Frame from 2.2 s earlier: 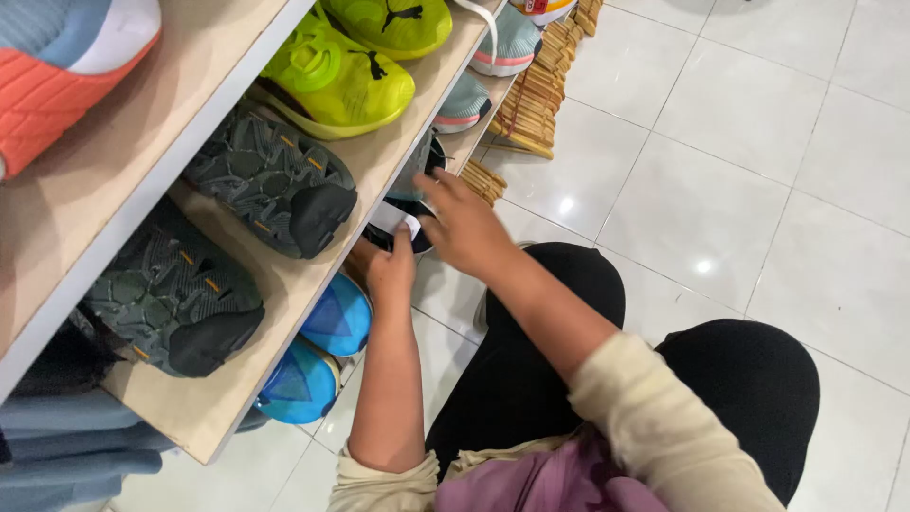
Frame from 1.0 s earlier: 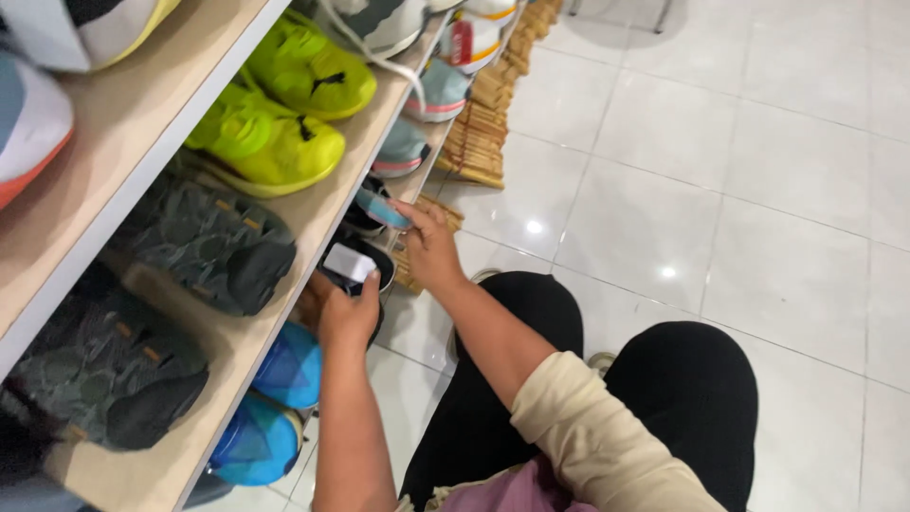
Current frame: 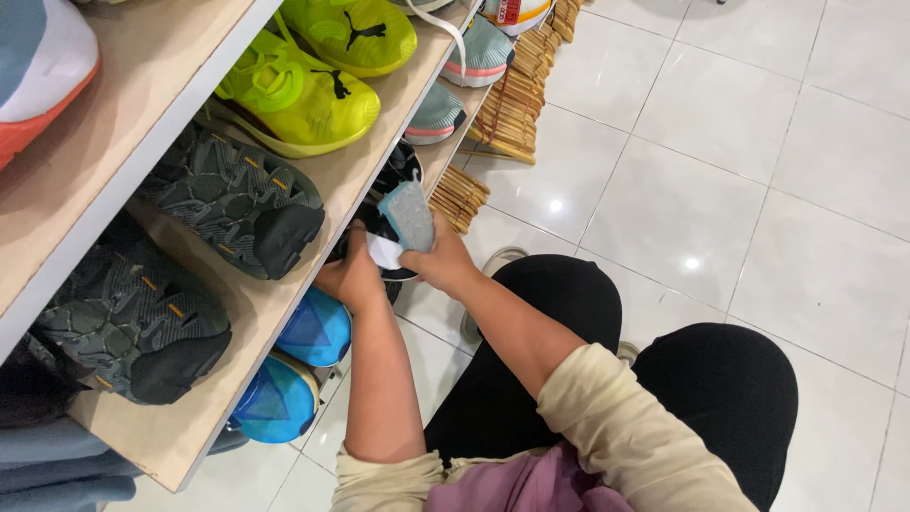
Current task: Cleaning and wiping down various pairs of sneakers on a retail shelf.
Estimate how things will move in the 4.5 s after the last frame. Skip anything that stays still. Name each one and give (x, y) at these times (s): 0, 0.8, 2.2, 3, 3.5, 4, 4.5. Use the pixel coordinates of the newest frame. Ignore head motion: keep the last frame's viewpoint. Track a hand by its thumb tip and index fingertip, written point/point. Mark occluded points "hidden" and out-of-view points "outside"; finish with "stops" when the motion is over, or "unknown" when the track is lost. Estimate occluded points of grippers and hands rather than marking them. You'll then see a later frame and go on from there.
black sneaker with white sole: (381, 253) (620, 264) (649, 224) (642, 220) (638, 207) (640, 184) (649, 195)
blue and gray sponge: (407, 216) (718, 195) (697, 203) (735, 184) (701, 216) (731, 195) (799, 220)
left hand: (355, 223)/(328, 215) (568, 242)/(568, 208) (625, 278)/(591, 215) (616, 275)/(575, 211) (589, 250)/(567, 204) (570, 221)/(609, 214) (570, 219)/(616, 216)
right hand: (399, 257)/(418, 213) (708, 251)/(711, 203) (685, 231)/(721, 192) (721, 201)/(767, 178) (692, 240)/(745, 203) (716, 219)/(754, 197) (805, 223)/(786, 215)

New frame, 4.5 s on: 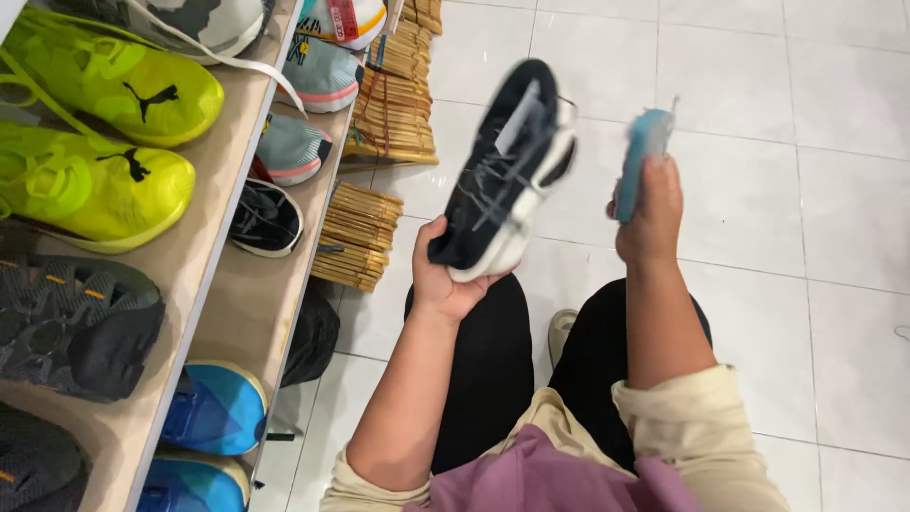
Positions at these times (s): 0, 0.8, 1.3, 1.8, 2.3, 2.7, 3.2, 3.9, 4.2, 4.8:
black sneaker with white sole: (505, 174) (497, 250) (478, 257) (487, 273) (480, 278) (492, 286) (508, 294) (514, 304) (507, 305) (517, 291)
blue and gray sponge: (643, 159) (615, 246) (546, 279) (508, 288) (562, 238) (597, 236) (638, 210) (588, 232) (528, 270) (616, 207)
left hand: (438, 217)/(484, 200) (441, 277)/(458, 246) (429, 291)/(439, 262) (438, 306)/(447, 266) (429, 320)/(430, 272) (441, 332)/(437, 278) (462, 355)/(469, 321) (481, 354)/(501, 345) (480, 344)/(500, 333) (483, 348)/(501, 341)
right hand: (645, 162)/(634, 156) (631, 256)/(620, 218) (541, 295)/(572, 261) (510, 302)/(539, 283) (558, 259)/(593, 255) (585, 248)/(609, 244) (615, 233)/(642, 237) (583, 243)/(617, 237) (527, 287)/(562, 264) (603, 223)/(635, 227)

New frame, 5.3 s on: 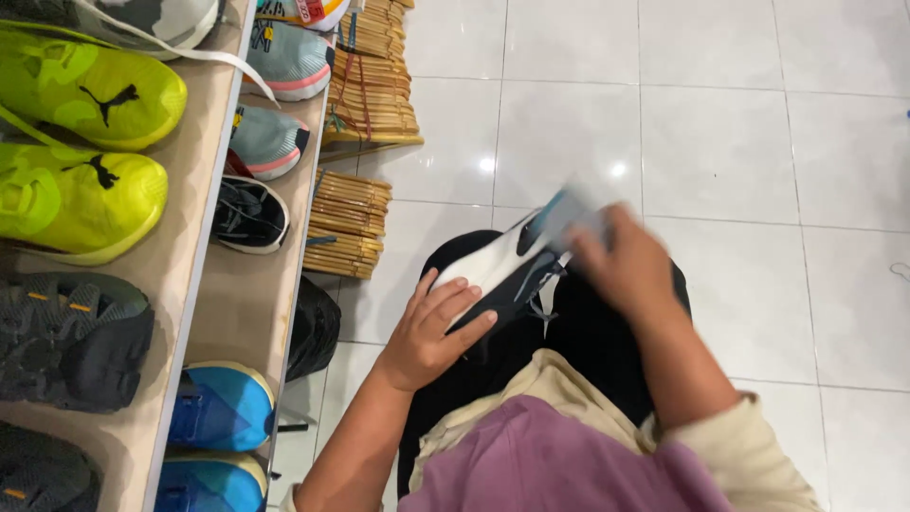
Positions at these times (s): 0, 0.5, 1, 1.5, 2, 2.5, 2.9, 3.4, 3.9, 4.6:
black sneaker with white sole: (505, 279) (494, 254) (510, 238) (497, 238) (524, 235) (513, 231) (506, 235) (509, 236) (486, 237) (462, 268)
blue and gray sponge: (572, 220) (586, 213) (563, 238) (619, 193) (516, 311) (531, 294) (561, 235) (645, 179) (482, 320) (551, 237)
left hand: (473, 325)/(492, 313) (455, 304)/(437, 271) (461, 275)/(460, 249) (446, 277)/(448, 253) (459, 276)/(488, 271) (448, 273)/(479, 266) (447, 262)/(461, 247) (447, 263)/(462, 249) (433, 270)/(427, 245) (434, 290)/(381, 251)
right hand: (582, 225)/(607, 217) (604, 208)/(627, 206) (561, 251)/(584, 244) (609, 211)/(632, 218) (534, 309)/(564, 280) (532, 290)/(563, 277) (560, 243)/(591, 238) (648, 177)/(648, 192) (483, 336)/(517, 312) (558, 241)/(568, 236)

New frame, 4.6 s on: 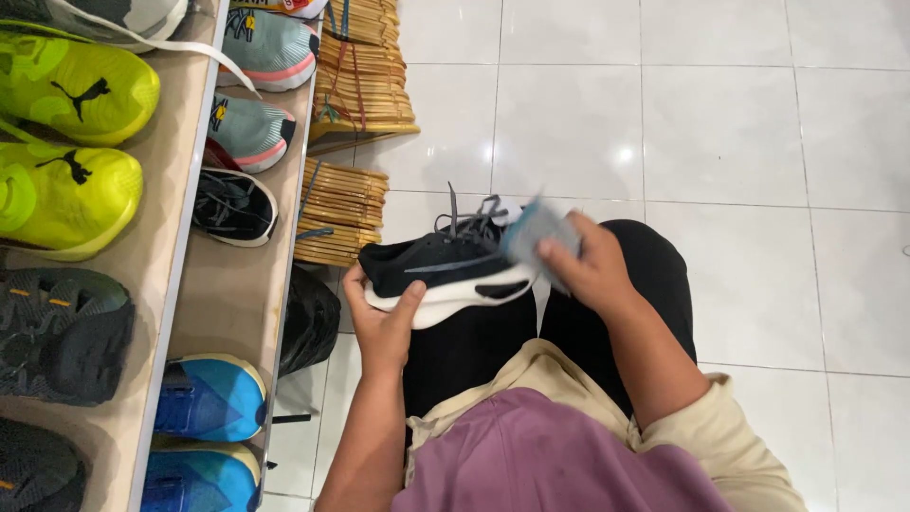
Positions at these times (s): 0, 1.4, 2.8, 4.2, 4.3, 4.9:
black sneaker with white sole: (452, 273) (478, 312) (484, 260) (483, 279) stops
blue and gray sponge: (539, 240) (511, 315) (561, 214) (500, 292) (576, 217) (474, 318)
left hand: (425, 295)/(373, 259) (447, 284)/(489, 254) (468, 276)/(483, 248) (469, 343)/(440, 282) (464, 343)/(433, 280) (464, 343)/(447, 267)
right hand: (546, 244)/(557, 239) (519, 305)/(548, 286) (552, 231)/(573, 233) (505, 306)/(524, 289) (563, 236)/(596, 229) (500, 318)/(463, 302)

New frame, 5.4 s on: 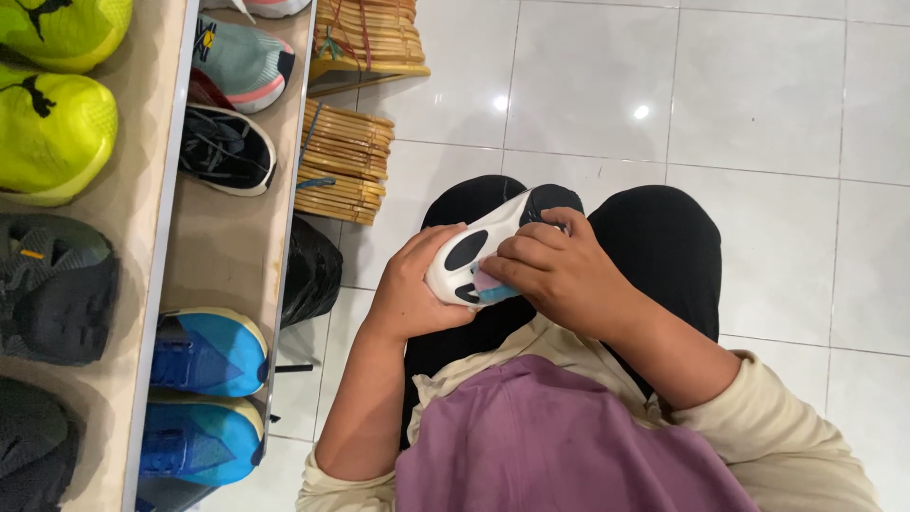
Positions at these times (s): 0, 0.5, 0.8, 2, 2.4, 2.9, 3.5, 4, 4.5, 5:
black sneaker with white sole: (495, 242) (496, 239) (497, 241) (510, 238) (508, 241) (512, 240) (510, 253) (511, 244) (454, 253) (443, 250)
blue and gray sponge: (493, 283) (484, 283) (496, 265) (519, 271) (505, 278) (500, 274) (545, 262) (702, 177) (574, 228) (514, 243)
left hand: (472, 307)/(464, 227) (474, 304)/(465, 227) (475, 301)/(467, 229) (488, 299)/(481, 227) (485, 303)/(478, 229) (487, 304)/(480, 230) (487, 307)/(482, 232) (479, 305)/(463, 224) (399, 299)/(376, 237) (423, 295)/(373, 233)
right hand: (518, 280)/(481, 263) (508, 280)/(481, 266) (527, 271)/(495, 258) (544, 272)/(520, 258) (533, 278)/(501, 263) (541, 286)/(506, 267) (561, 267)/(544, 258) (718, 178)/(735, 151) (565, 245)/(566, 230) (528, 247)/(514, 228)

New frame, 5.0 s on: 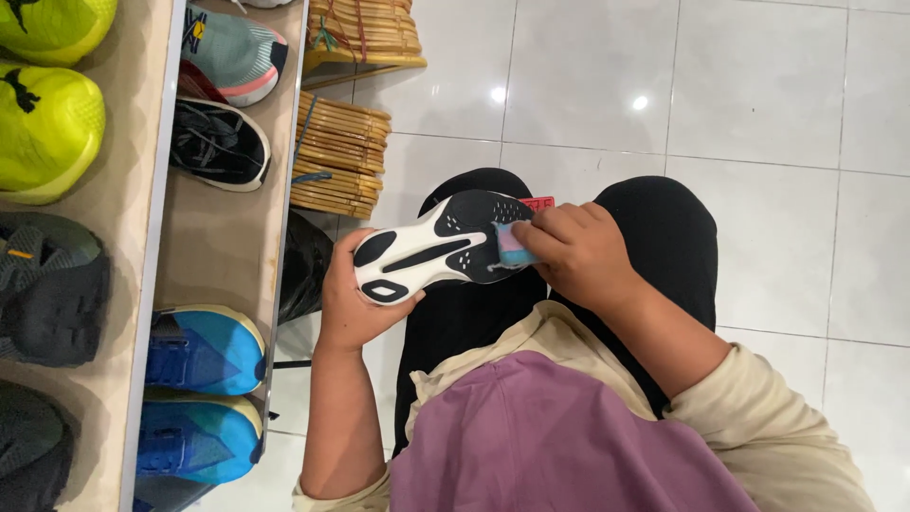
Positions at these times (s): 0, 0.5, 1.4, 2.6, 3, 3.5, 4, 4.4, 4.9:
black sneaker with white sole: (444, 249) (447, 251) (448, 247) (463, 246) (478, 255) (475, 222) (472, 236) (498, 245) (503, 278)
blue and gray sponge: (515, 243) (529, 244) (523, 235) (622, 196) (580, 187) (502, 240) (561, 205) (459, 310) (597, 210)
left hand: (422, 294)/(373, 231) (424, 291)/(376, 231) (421, 290)/(376, 228) (435, 290)/(386, 229) (458, 289)/(409, 241) (467, 281)/(443, 265) (466, 300)/(400, 239) (432, 289)/(422, 259) (460, 332)/(436, 276)
right hand: (529, 248)/(516, 228) (532, 255)/(520, 226) (532, 254)/(515, 232) (611, 192)/(622, 173) (591, 160)/(611, 156) (510, 237)/(529, 222) (569, 168)/(580, 173) (470, 301)/(493, 274) (584, 207)/(616, 195)

